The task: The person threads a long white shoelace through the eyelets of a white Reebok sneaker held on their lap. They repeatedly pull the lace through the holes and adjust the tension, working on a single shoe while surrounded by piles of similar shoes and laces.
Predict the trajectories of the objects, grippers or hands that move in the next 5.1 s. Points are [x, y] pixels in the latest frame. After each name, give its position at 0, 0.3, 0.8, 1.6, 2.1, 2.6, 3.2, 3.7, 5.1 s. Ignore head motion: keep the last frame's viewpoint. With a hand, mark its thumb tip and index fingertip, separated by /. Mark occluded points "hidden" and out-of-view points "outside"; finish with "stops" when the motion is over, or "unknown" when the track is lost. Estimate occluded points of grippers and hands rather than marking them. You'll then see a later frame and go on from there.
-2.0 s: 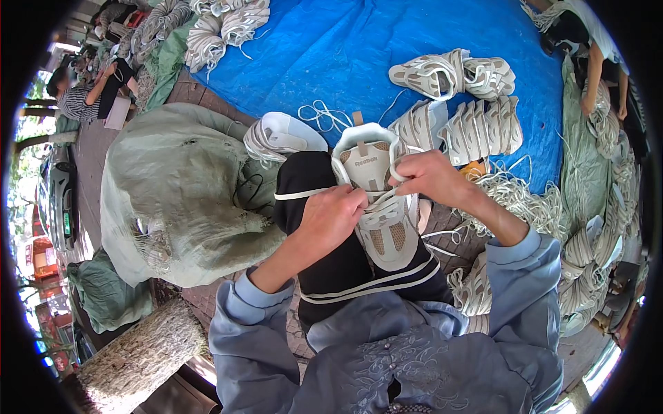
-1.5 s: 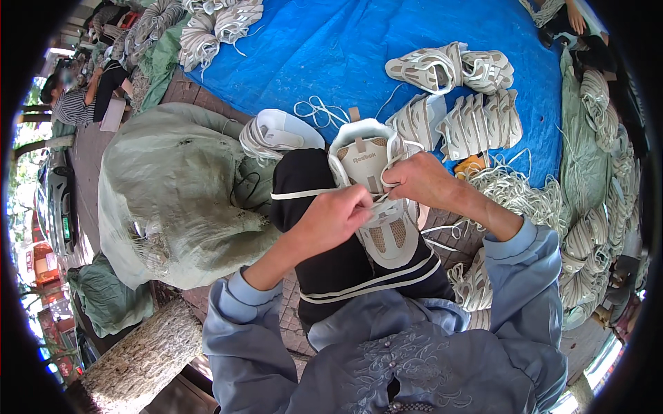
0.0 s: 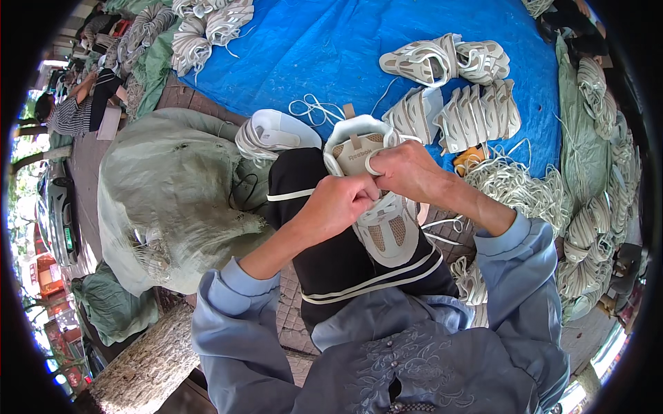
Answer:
long white flat shoelace: [381, 200] [384, 199] [384, 201] [381, 196] [375, 195] [373, 195] [379, 189] stops
left hand: [367, 200]/[370, 194] [359, 209]/[366, 199] [364, 212]/[366, 209] [354, 198]/[356, 193] [353, 205]/[358, 193] [350, 207]/[355, 200] [349, 204]/[350, 202] [338, 193]/[343, 176] [378, 204]/[379, 195]
right hand: [377, 180]/[387, 175] [374, 178]/[387, 171] [375, 177]/[385, 170] [386, 189]/[391, 180] [386, 187]/[392, 187] [380, 189]/[386, 187] [422, 148]/[424, 149] [419, 132]/[416, 126] [398, 204]/[398, 196]

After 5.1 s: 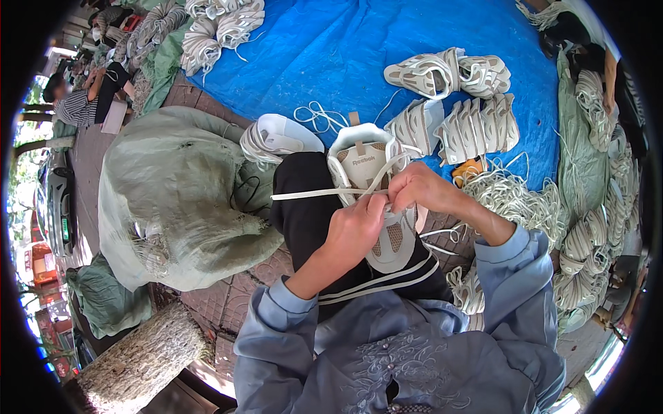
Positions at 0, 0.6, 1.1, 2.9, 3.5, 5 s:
white and beige Reebok sneaker: [375, 198] [376, 197] [374, 198] [387, 198] [386, 185] [367, 195]
long white flat shoelace: [374, 193] [374, 201] [373, 201] [365, 198] [374, 204] [379, 206]
left hand: [377, 209]/[378, 200] [346, 191]/[348, 182] [317, 192]/[322, 182] [112, 237]/[114, 230] [348, 195]/[348, 194] [368, 192]/[368, 192]

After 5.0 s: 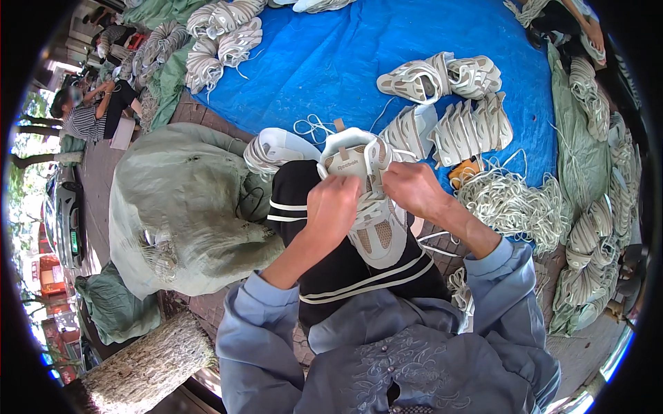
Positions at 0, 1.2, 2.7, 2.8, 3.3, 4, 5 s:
long white flat shoelace: [370, 205] [315, 210] [367, 198] [368, 199] [352, 193] [366, 204] [363, 200]
left hand: [358, 192]/[358, 192] [190, 163]/[219, 157] [340, 193]/[345, 187] [341, 193]/[346, 187] [342, 171]/[347, 174] [355, 172]/[357, 154] [318, 160]/[320, 159]
right hand: [392, 187]/[394, 186] [332, 220]/[333, 209] [496, 17]/[496, 19] [501, 14]/[502, 19] outside [367, 165]/[359, 153] [390, 180]/[384, 176]

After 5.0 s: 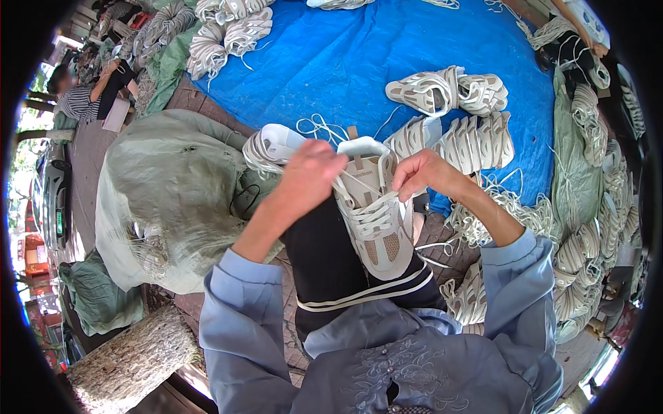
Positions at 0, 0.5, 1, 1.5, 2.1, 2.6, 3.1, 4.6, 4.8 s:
left hand: [330, 168]/[333, 167] [213, 123]/[208, 126] [229, 126]/[226, 128] [188, 122]/[190, 124] [200, 50]/[202, 43] [334, 126]/[326, 128] [343, 167]/[331, 164] [112, 148]/[114, 143] [91, 169]/[93, 166]
right hand: [403, 196]/[396, 191] [395, 204]/[393, 198] [390, 210]/[395, 206] [386, 190]/[391, 187] [361, 166]/[352, 130] unknown

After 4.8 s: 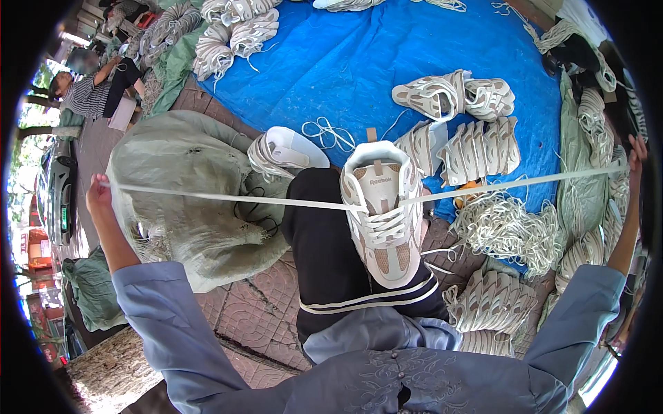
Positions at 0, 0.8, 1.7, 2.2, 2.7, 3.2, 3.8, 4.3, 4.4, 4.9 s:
left hand: [100, 170]/[102, 167] [369, 201]/[373, 197] [356, 206]/[359, 204] [353, 210]/[355, 207] [358, 215]/[358, 212] [357, 217]/[359, 213] [368, 214]/[375, 204] [370, 233]/[375, 216] [370, 235]/[375, 217] [378, 241]/[379, 223]
right hand: [636, 144]/[634, 130] [399, 206]/[401, 205] [386, 202]/[383, 202] [374, 208]/[372, 204] [382, 206]/[380, 204] [376, 207]/[376, 206] [381, 216]/[382, 211] [374, 211]/[374, 202] [372, 210]/[372, 202] [399, 201]/[399, 196]

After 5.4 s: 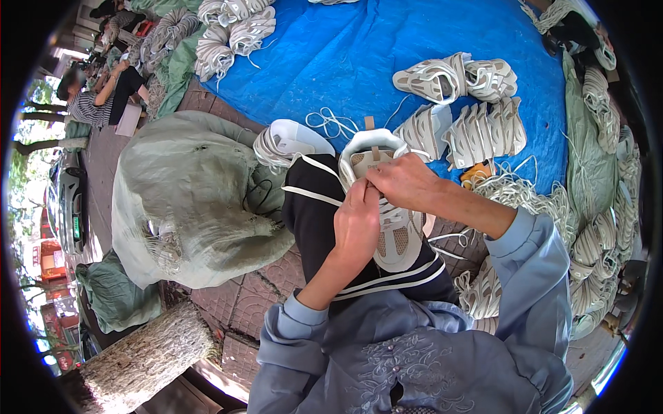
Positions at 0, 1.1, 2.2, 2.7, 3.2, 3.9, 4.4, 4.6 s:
left hand: [372, 206]/[374, 191] [277, 179]/[278, 173] [265, 197]/[274, 180] [325, 185]/[325, 183] [328, 192]/[329, 188] [371, 184]/[364, 185] [367, 195]/[370, 191] [367, 192]/[370, 189]
right hand: [385, 185]/[381, 179] [391, 178]/[388, 172] [404, 177]/[397, 175] [513, 108]/[510, 102] [528, 108]/[526, 104] [528, 126]/[528, 129] [533, 122]/[531, 120] [539, 117]/[536, 113]

